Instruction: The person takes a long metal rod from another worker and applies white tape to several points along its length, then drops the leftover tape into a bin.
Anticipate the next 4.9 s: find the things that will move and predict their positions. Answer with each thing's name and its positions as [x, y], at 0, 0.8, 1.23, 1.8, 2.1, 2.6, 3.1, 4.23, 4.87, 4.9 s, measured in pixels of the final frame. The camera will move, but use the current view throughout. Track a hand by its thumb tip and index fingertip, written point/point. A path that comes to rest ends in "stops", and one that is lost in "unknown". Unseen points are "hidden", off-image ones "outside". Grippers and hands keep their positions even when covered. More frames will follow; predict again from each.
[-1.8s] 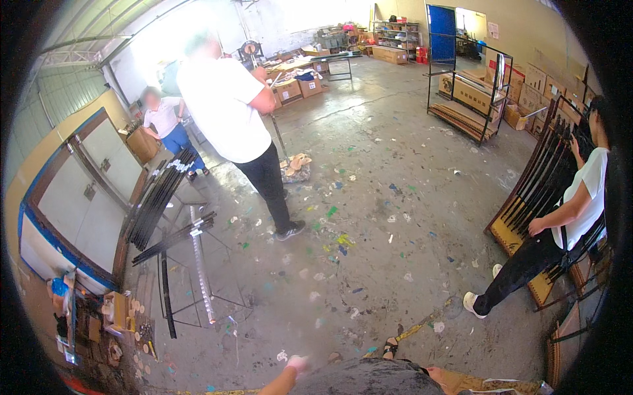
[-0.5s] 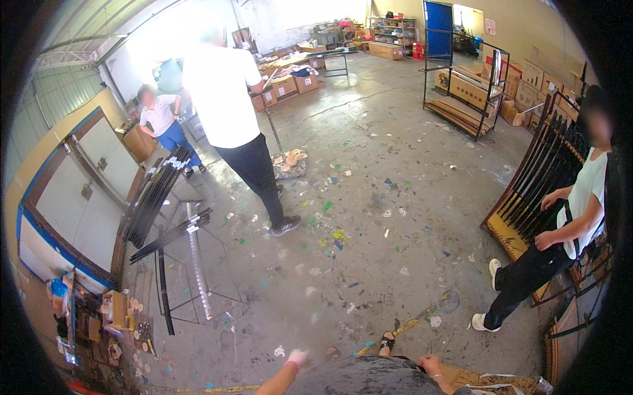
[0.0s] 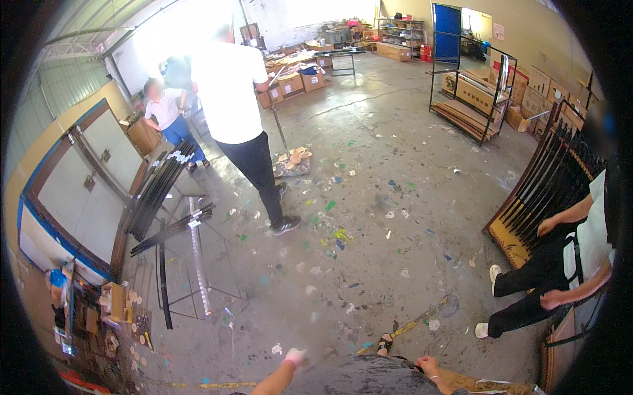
long black rod: hidden hidden hidden hidden hidden [267, 98] [267, 98] [346, 92] [369, 105] [370, 103]
white tape strip: hidden hidden hidden hidden hidden hidden [281, 130] [285, 164] [351, 163] [354, 167]
left hand: [308, 354]/[305, 356] [306, 351]/[305, 353] [307, 354]/[307, 356] [308, 355]/[307, 357] [309, 354]/[309, 358] [308, 351]/[309, 356] [312, 348]/[310, 347] [282, 185]/[269, 174] [355, 182]/[364, 189] [358, 185]/[368, 194]
right hand: [417, 361]/[417, 361] [417, 360]/[417, 361] [418, 356]/[417, 358] [419, 360]/[419, 360] [418, 361]/[418, 362] [417, 363]/[416, 364] [420, 360]/[419, 362] [430, 352]/[429, 353] [418, 256]/[419, 248] [414, 248]/[415, 239]

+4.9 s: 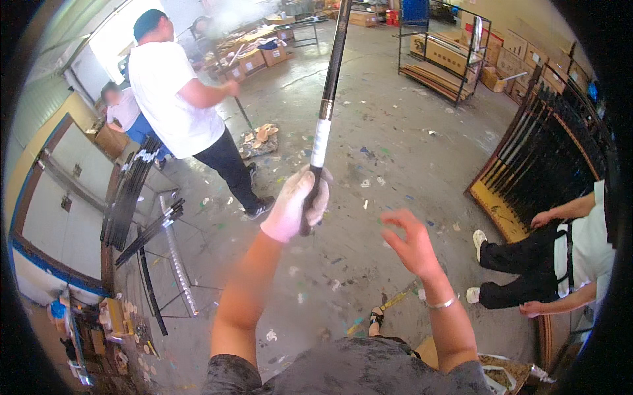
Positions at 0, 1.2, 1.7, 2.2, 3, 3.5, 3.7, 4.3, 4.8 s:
long black rod: [333, 71] [376, 121] [411, 131] [408, 127] [426, 273] [488, 270] [503, 263] hidden hidden
white tape strip: [320, 143] [361, 224] [451, 234] [471, 245] [495, 377] [489, 390] [486, 387] [486, 387] hidden
left hand: [314, 174]/[330, 180] [370, 270]/[372, 255] [372, 280]/[369, 275] [388, 248]/[390, 248] [437, 268]/[436, 276] [496, 255]/[497, 255] [509, 254]/[511, 254] [386, 294]/[389, 298] [291, 334]/[296, 336]
right hand: [391, 236]/[392, 224] [380, 263]/[387, 253] [536, 252]/[535, 253] [548, 291]/[546, 292] [486, 391]/[489, 392] outside outside outside [475, 335]/[480, 331]

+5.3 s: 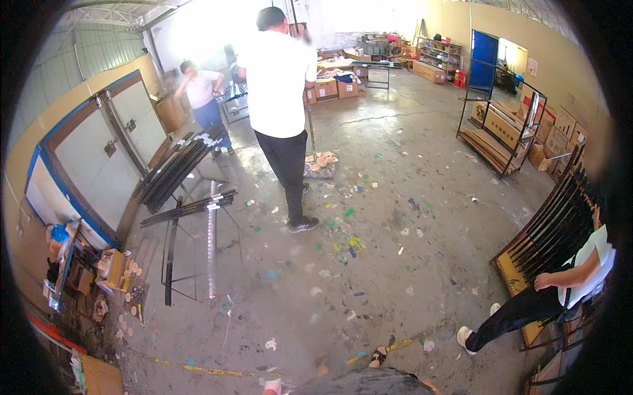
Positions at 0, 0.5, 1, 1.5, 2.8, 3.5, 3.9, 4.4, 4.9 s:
long black rod: hidden hidden hidden hidden hidden [322, 89] [322, 89] [322, 89] [422, 114]
white tape strip: hidden hidden hidden hidden hidden [343, 120] [343, 120] [343, 120] [389, 139]
left hand: [279, 372]/[281, 376] [293, 355]/[292, 356] [302, 354]/[301, 358] [303, 351]/[301, 353] [304, 357]/[305, 363] [308, 353]/[304, 356] [311, 345]/[309, 347] [344, 257]/[336, 241] [355, 170]/[345, 151]
right hand: [413, 383]/[417, 385] [414, 345]/[415, 346] [414, 386]/[416, 388] [422, 350]/[421, 353] [418, 370]/[417, 373] [418, 371]/[417, 371] [419, 369]/[417, 370] [418, 365]/[417, 366] [421, 375]/[420, 376]

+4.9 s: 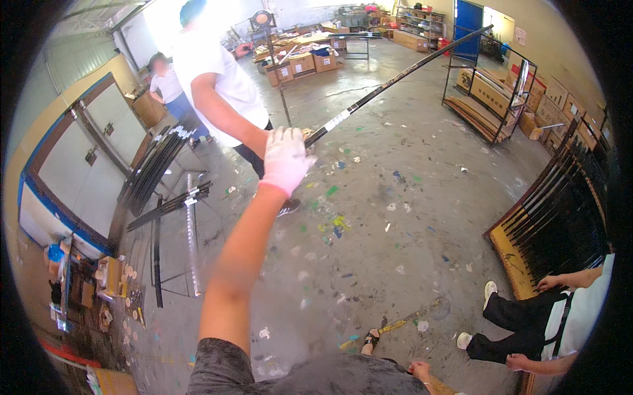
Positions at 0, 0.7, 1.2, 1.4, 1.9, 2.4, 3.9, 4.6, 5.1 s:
long black rod: [388, 84] [430, 74] [450, 149] [440, 153] [423, 161] [438, 184] [496, 314] [547, 290] hidden
white tape strip: [337, 120] [399, 118] [403, 220] [396, 226] [389, 241] [460, 271] outside stops
left hand: [312, 157]/[297, 137] [382, 142]/[377, 144] [388, 243]/[390, 240] [383, 251]/[385, 243] [385, 274]/[388, 261] [385, 282]/[384, 284] [487, 296]/[487, 299] [514, 290]/[513, 299] [366, 317]/[363, 319]
right hand: [411, 363]/[410, 364] [429, 315]/[431, 312] [409, 240]/[409, 235] [405, 249]/[405, 247] [394, 272]/[403, 263] [531, 313]/[531, 316] outside unknown

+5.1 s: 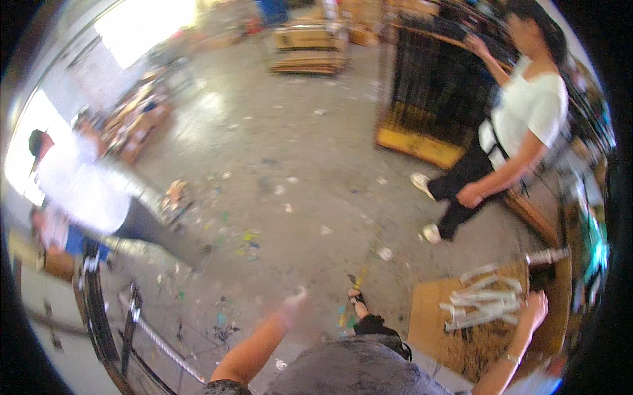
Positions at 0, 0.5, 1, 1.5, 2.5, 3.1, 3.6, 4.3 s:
left hand: [309, 296]/[313, 297] [274, 338]/[279, 330] [271, 349]/[275, 343] [271, 337]/[278, 331] [280, 333]/[287, 328] [282, 333]/[291, 327] [285, 332]/[292, 328] [290, 333]/[294, 326]
right hand: [526, 297]/[531, 295] [389, 276]/[392, 270] [389, 303]/[393, 304] [379, 287]/[381, 288] [388, 292]/[389, 293] [389, 296]/[389, 296] stops

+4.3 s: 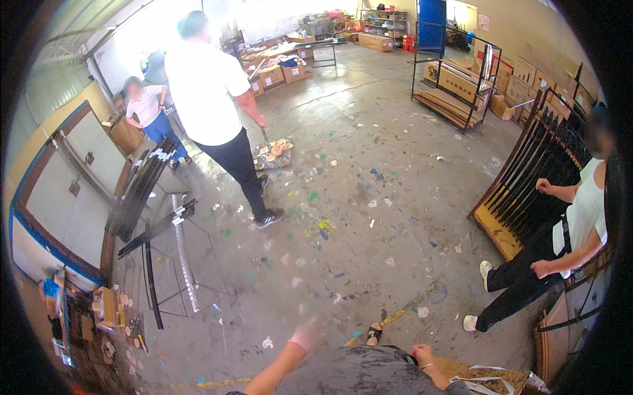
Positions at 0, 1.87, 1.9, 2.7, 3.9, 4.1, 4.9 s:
long black rod: [247, 84] [361, 86] [363, 87] [392, 100] [364, 150] [363, 151] [393, 166]
white tape strip: hidden [310, 124] [312, 124] [356, 149] [356, 229] [356, 228] [454, 260]
left hand: [320, 326]/[325, 322] [293, 148]/[276, 136] [295, 147]/[280, 136] [345, 171]/[340, 167] [359, 264]/[358, 255] [363, 265]/[361, 254] [372, 257]/[378, 262]
right hand: [413, 348]/[412, 349] [422, 348]/[420, 352] [423, 349]/[421, 352] [418, 255]/[421, 248] [376, 261]/[379, 259] [383, 266]/[389, 256] [534, 292]/[535, 295]

